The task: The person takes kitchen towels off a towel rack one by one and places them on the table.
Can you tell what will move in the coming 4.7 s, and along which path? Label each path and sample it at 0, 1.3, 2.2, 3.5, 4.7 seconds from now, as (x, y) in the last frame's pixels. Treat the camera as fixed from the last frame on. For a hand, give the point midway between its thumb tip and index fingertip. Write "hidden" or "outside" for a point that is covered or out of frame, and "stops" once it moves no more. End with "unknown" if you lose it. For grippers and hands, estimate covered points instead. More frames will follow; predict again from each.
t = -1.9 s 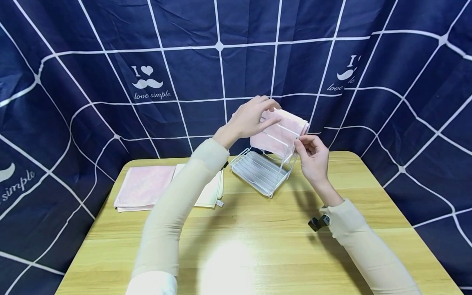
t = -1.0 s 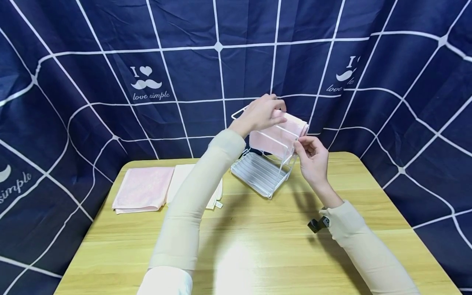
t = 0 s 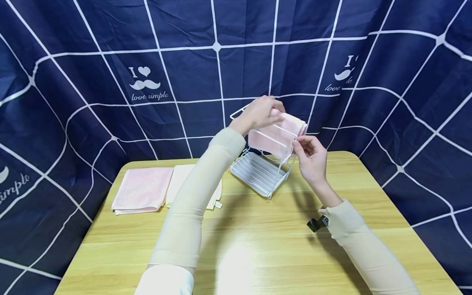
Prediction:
light pink folded towel with white tag: (277, 134) (279, 129) (279, 116) (248, 94) (194, 127)
left hand: (292, 116) (290, 109) (281, 95) (241, 70) (191, 98)

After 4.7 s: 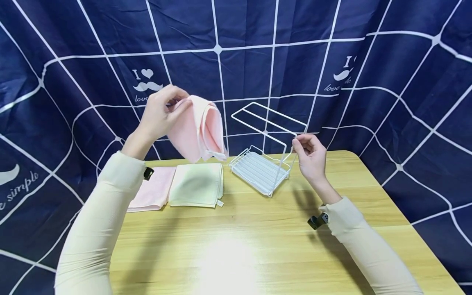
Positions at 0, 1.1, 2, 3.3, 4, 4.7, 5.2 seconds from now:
light pink folded towel with white tag: (197, 128) (167, 172) (142, 210) (103, 264) (128, 251) (134, 246) (135, 246)
left hand: (194, 100) (160, 151) (132, 191) (92, 244) (130, 227) (144, 220) (149, 221)

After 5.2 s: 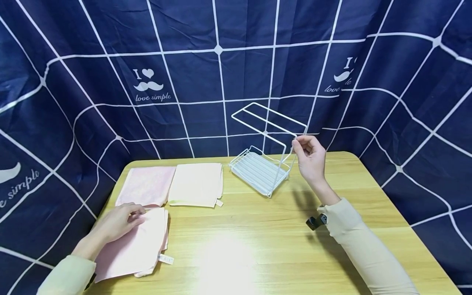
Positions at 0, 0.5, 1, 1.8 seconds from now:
left hand: (149, 220) (137, 224) (130, 227) (132, 223)

